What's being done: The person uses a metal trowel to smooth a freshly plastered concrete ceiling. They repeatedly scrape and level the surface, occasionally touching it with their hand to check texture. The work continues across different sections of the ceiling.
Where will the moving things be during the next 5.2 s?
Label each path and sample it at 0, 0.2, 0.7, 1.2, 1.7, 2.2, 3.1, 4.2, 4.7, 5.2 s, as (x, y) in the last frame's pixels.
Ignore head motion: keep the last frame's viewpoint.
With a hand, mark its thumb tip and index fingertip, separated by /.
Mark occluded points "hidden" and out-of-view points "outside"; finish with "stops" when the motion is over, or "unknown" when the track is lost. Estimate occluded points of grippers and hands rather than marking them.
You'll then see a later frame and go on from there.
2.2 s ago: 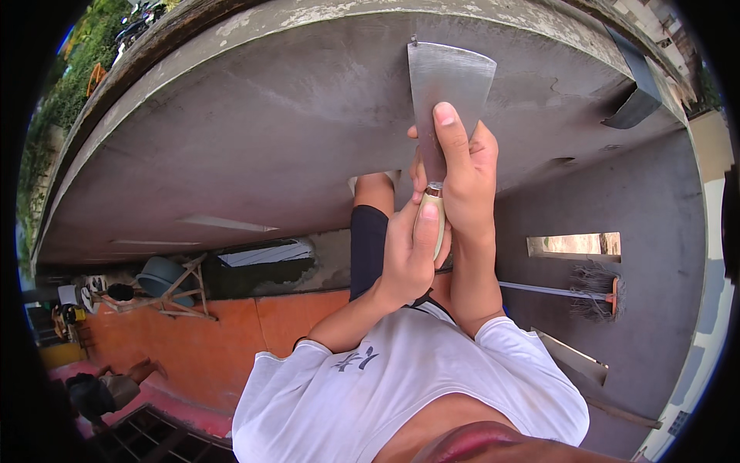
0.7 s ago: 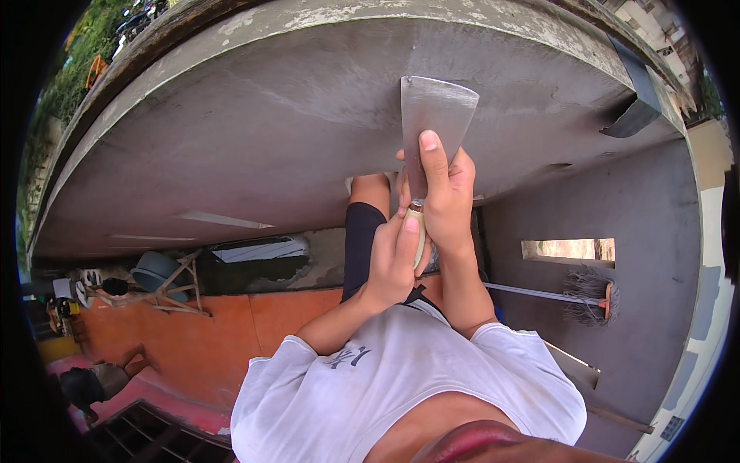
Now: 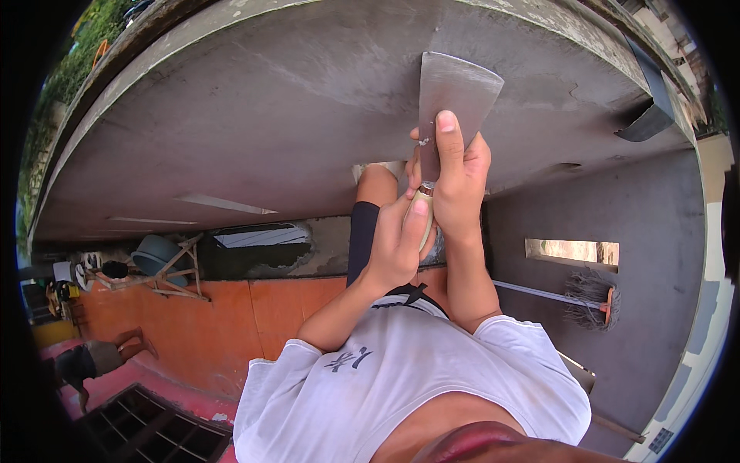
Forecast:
metal trowel with cream handle: (446, 137) (450, 131) (449, 129) (457, 113) (452, 118) (447, 135) (436, 151) (439, 137) (458, 108) (449, 128)
left hand: (421, 200)/(429, 225) (423, 201)/(434, 229) (421, 199)/(436, 228) (427, 194)/(440, 226) (427, 193)/(438, 223) (423, 208)/(431, 234) (419, 213)/(428, 246) (415, 201)/(434, 232) (419, 185)/(435, 222) (420, 200)/(439, 232)
right hand: (452, 106)/(420, 129) (453, 106)/(423, 133) (454, 101)/(421, 123) (465, 85)/(426, 117) (458, 91)/(421, 123) (446, 119)/(415, 139) (437, 125)/(408, 152) (442, 112)/(413, 137) (463, 81)/(422, 111) (453, 102)/(422, 129)

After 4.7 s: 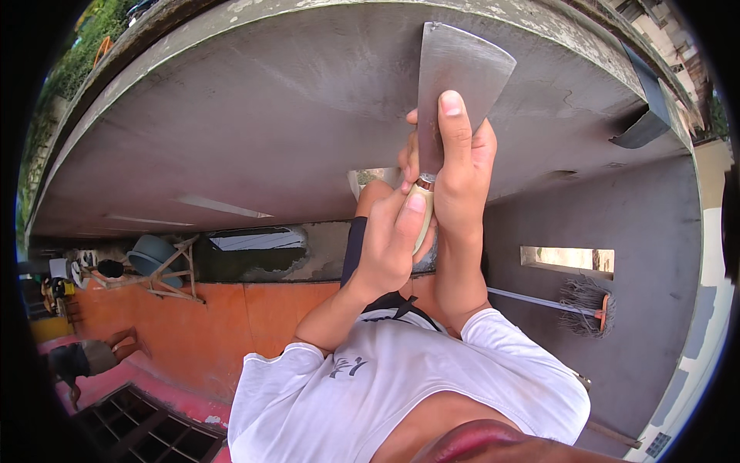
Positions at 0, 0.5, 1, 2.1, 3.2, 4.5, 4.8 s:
metal trowel with cream handle: (451, 116) (442, 135) (449, 79) (510, 250) (486, 284) (487, 146) (490, 144)
left hand: (412, 192)/(428, 228) (412, 206)/(432, 238) (412, 168)/(435, 197) (493, 296)/(491, 308) (532, 100)/(550, 49) (511, 125)/(512, 154) (518, 125)/(514, 154)
right hand: (456, 89)/(416, 118) (446, 109)/(416, 136) (462, 44)/(415, 75) (522, 260)/(498, 240) (490, 290)/(482, 281) (466, 192)/(485, 172) (466, 192)/(487, 170)

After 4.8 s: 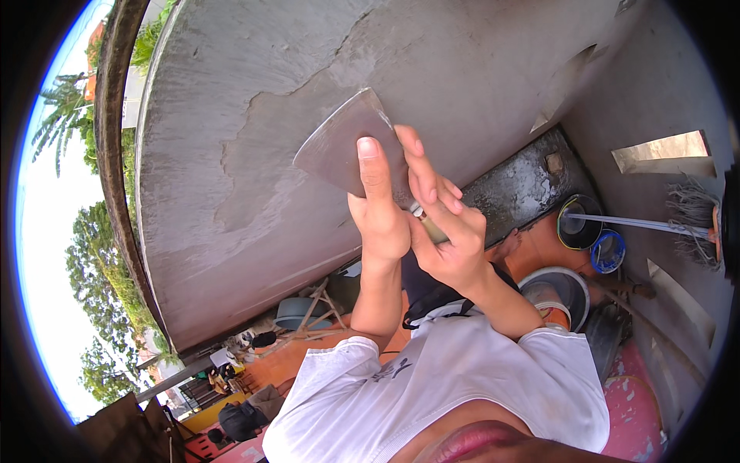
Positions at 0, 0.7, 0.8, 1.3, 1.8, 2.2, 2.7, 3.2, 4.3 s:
metal trowel with cream handle: (375, 164) (370, 133) (385, 164) (356, 144) (369, 171) (363, 169) (368, 162) (364, 149) (375, 112)
left hand: (351, 138)/(417, 147) (351, 99)/(423, 119) (362, 126)/(423, 144) (336, 112)/(408, 132) (343, 135)/(406, 151) (344, 136)/(403, 152) (353, 124)/(414, 139) (346, 111)/(413, 128) (348, 69)/(434, 81)
right hand: (409, 217)/(411, 181) (404, 203)/(411, 156) (409, 214)/(413, 172) (394, 205)/(403, 161) (398, 222)/(402, 182) (395, 224)/(398, 181) (396, 225)/(402, 176) (398, 220)/(403, 172) (422, 188)/(423, 133)

